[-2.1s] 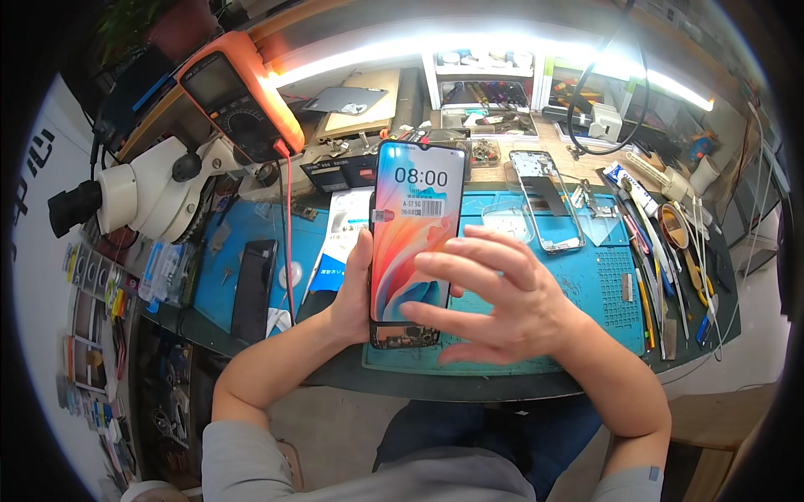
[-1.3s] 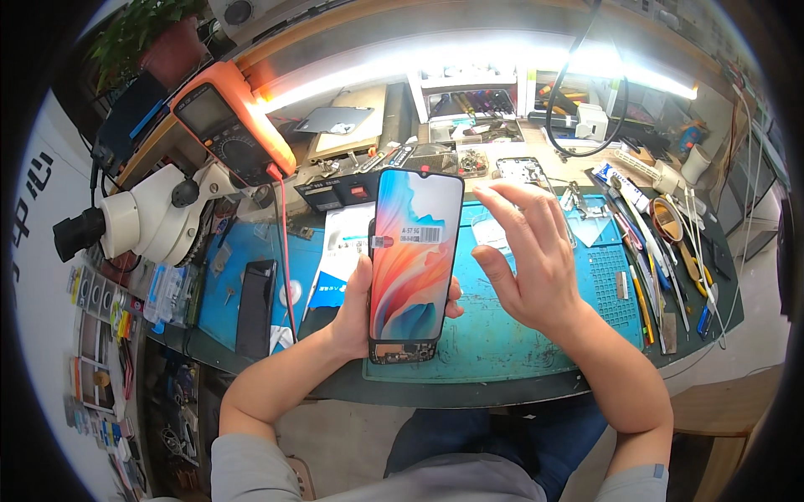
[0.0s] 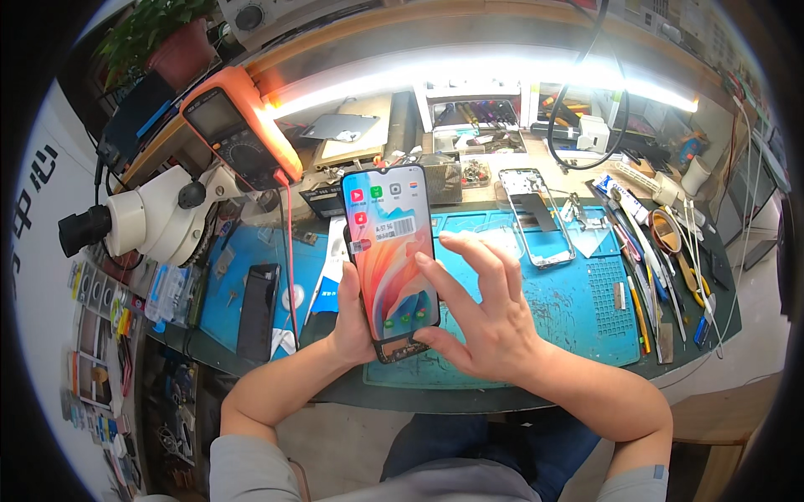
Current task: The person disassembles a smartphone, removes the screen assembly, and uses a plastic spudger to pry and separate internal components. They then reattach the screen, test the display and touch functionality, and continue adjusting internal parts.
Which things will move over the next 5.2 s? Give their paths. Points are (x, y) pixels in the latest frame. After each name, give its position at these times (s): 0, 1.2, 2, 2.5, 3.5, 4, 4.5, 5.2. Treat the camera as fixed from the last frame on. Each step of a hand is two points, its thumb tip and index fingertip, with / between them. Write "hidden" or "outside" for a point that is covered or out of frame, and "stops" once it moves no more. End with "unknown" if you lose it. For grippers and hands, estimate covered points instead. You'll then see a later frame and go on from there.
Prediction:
smartphone screen assembly with barcode sticker: (393, 251) (397, 253) (394, 249) (390, 247) (397, 250) (405, 256) (406, 256) (408, 261)
left hand: (326, 257)/(420, 242) (333, 254)/(427, 250) (332, 252)/(423, 246) (327, 246)/(421, 246) (338, 248)/(424, 241) (343, 251)/(428, 244) (346, 254)/(435, 252) (346, 261)/(436, 255)
right hand: (421, 337)/(421, 263) (407, 358)/(406, 287) (408, 355)/(403, 296) (413, 350)/(411, 286) (426, 328)/(433, 266) (424, 332)/(425, 265) (415, 348)/(407, 284) (421, 341)/(417, 280)

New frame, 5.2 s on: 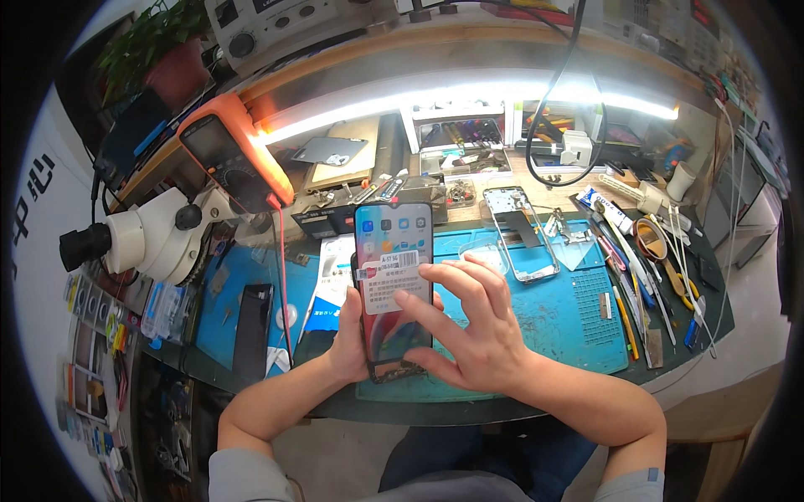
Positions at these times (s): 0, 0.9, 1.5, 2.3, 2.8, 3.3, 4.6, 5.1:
smartphone screen assembly with barcode sticker: (396, 281) (399, 281) (398, 282) (405, 288) (409, 291) (397, 282) (390, 274) (389, 277)
right hand: (409, 356)/(404, 299) (404, 367)/(390, 311) (407, 361)/(394, 303) (412, 341)/(404, 282) (413, 339)/(405, 281) (409, 351)/(396, 304) (408, 390)/(389, 355) (429, 335)/(425, 285)

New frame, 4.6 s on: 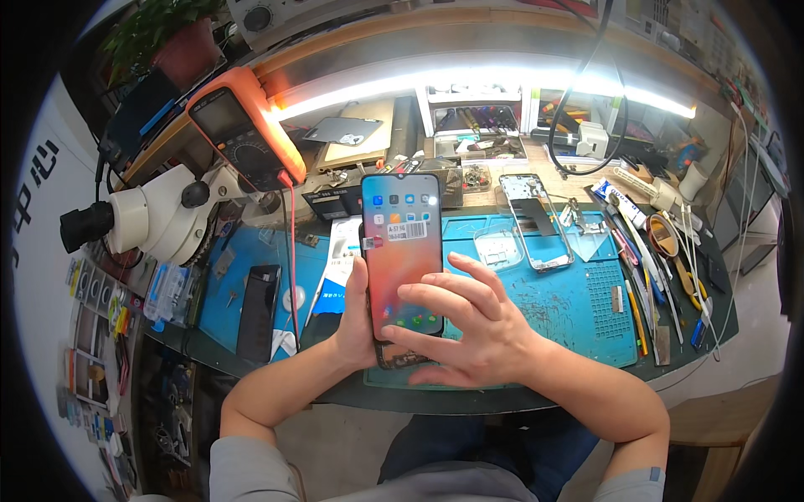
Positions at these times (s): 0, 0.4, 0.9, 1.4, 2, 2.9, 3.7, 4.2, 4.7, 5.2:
smartphone screen assembly with barcode sticker: (403, 257) (402, 260) (435, 289) (438, 289) (422, 274) (417, 271) (404, 256) (370, 236) (381, 249) (383, 251)
opened smartphone body with battery and circuit board: (401, 355) (406, 356) (418, 374) (420, 374) (415, 366) (413, 364) (407, 350) (385, 337) (384, 350) (384, 351)
left hand: (344, 251)/(428, 252) (337, 252)/(434, 262) (379, 284)/(465, 292) (386, 282)/(465, 291) (365, 268)/(442, 267) (352, 262)/(445, 271) (341, 248)/(430, 250) (305, 232)/(406, 244) (313, 234)/(415, 250) (320, 233)/(420, 250)
right hand: (417, 378)/(401, 340) (442, 321)/(441, 269) (449, 300)/(455, 231) (431, 312)/(437, 235) (421, 345)/(414, 280) (441, 320)/(446, 250) (421, 367)/(405, 316) (441, 285)/(436, 292) (426, 307)/(413, 310) (427, 309)/(412, 313)

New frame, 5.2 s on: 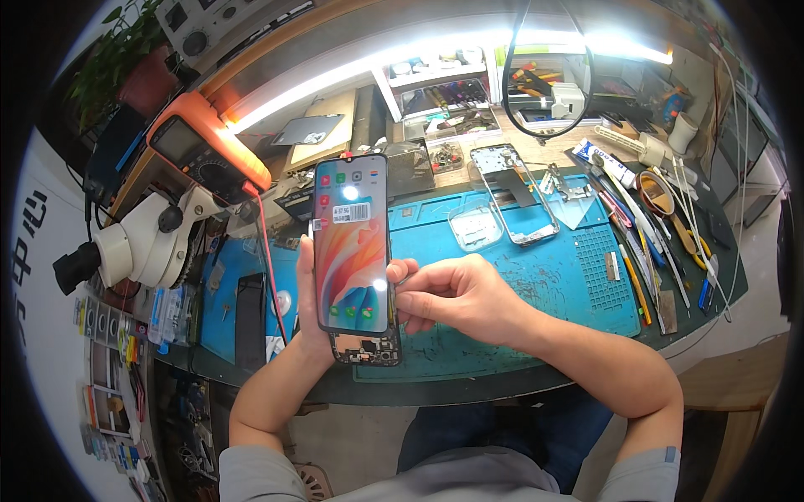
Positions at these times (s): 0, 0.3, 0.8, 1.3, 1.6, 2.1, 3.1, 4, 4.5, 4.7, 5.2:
smartphone screen assembly with barcode sticker: (352, 245) (354, 244) (355, 244) (357, 244) (358, 246) (358, 245) (358, 246) (358, 247) (358, 242) (376, 251) (364, 243)
opened smartphone body with battery and circuit board: (366, 346) (366, 346) (368, 346) (368, 346) (369, 348) (370, 347) (370, 348) (370, 348) (377, 340) (385, 348) (381, 340)
left hand: (289, 236)/(389, 239) (292, 236)/(389, 236) (291, 236)/(392, 239) (293, 237)/(394, 243) (293, 238)/(393, 241) (294, 239)/(393, 239) (295, 240)/(394, 239) (298, 238)/(390, 241) (299, 238)/(392, 241) (306, 249)/(398, 240) (301, 242)/(392, 235)
right hand: (402, 299)/(390, 304) (402, 297)/(392, 304) (402, 300)/(395, 306) (402, 300)/(395, 305) (403, 300)/(394, 304) (404, 300)/(394, 304) (403, 300)/(393, 304) (403, 300)/(392, 303) (430, 256)/(424, 245) (407, 319)/(387, 255) (406, 363)/(385, 315)

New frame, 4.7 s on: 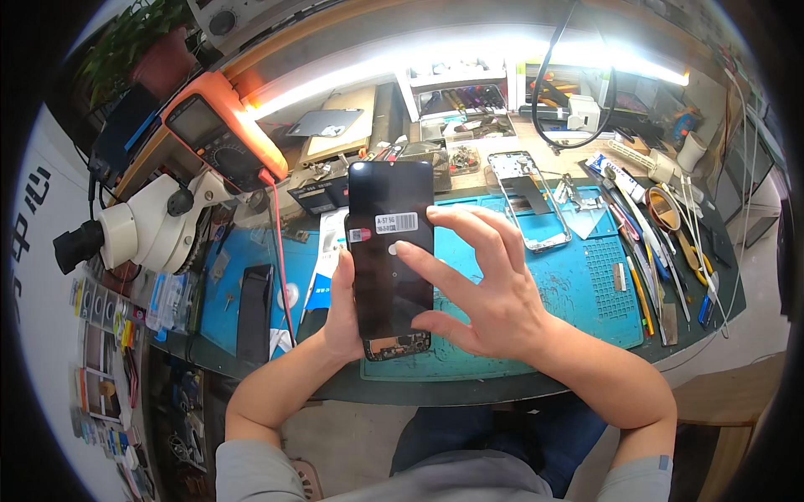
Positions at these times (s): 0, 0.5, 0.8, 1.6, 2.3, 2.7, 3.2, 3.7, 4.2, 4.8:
smartphone screen assembly with barcode sticker: (393, 248) (382, 239) (409, 256) (489, 333) (535, 312) (552, 317) stops
opened smartphone body with battery and circuit board: (396, 346) (392, 338) (393, 348) (431, 350) (480, 318) stops
left hand: (323, 242)/(414, 239) (317, 235)/(409, 234) (358, 238)/(436, 252) (364, 233)/(444, 250) (332, 231)/(413, 208) (340, 231)/(415, 209) (411, 270)/(389, 205) (405, 265)/(382, 199) (411, 268)/(398, 207) (421, 284)/(423, 223)
right hand: (422, 318)/(410, 252) (418, 362)/(402, 313) (455, 295)/(411, 222) (523, 354)/(476, 282) (542, 358)/(543, 269) (560, 359)/(561, 277) (501, 297)/(487, 294) (489, 296)/(480, 293) (482, 296)/(475, 289) (479, 299)/(475, 290)

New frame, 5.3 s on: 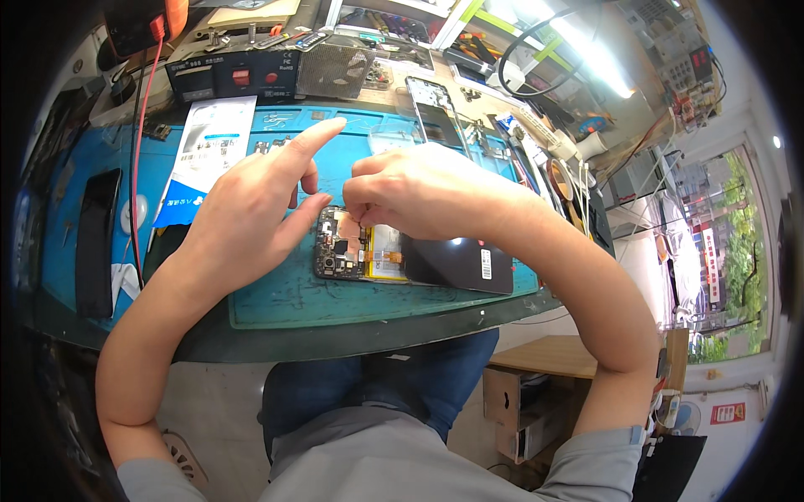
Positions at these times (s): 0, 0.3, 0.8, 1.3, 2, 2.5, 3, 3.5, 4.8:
smartphone screen assembly with barcode sticker: (459, 261) (459, 261) (459, 261) (459, 261) (459, 261) (459, 261) (459, 261) (468, 248) (454, 140)
left hand: (309, 201)/(338, 123) (322, 214)/(344, 169) (352, 260)/(385, 221) (353, 256)/(396, 217) (342, 259)/(394, 223) (338, 258)/(393, 227) (343, 253)/(393, 218) (291, 163)/(317, 103) (333, 289)/(368, 191)
right hand: (366, 223)/(374, 213) (370, 214)/(368, 204) (475, 198)/(474, 177) (512, 226)/(512, 210) (543, 226)/(544, 212) (549, 224)/(550, 210) (531, 237)/(535, 216) (475, 286)/(481, 227) (470, 144)/(471, 128)

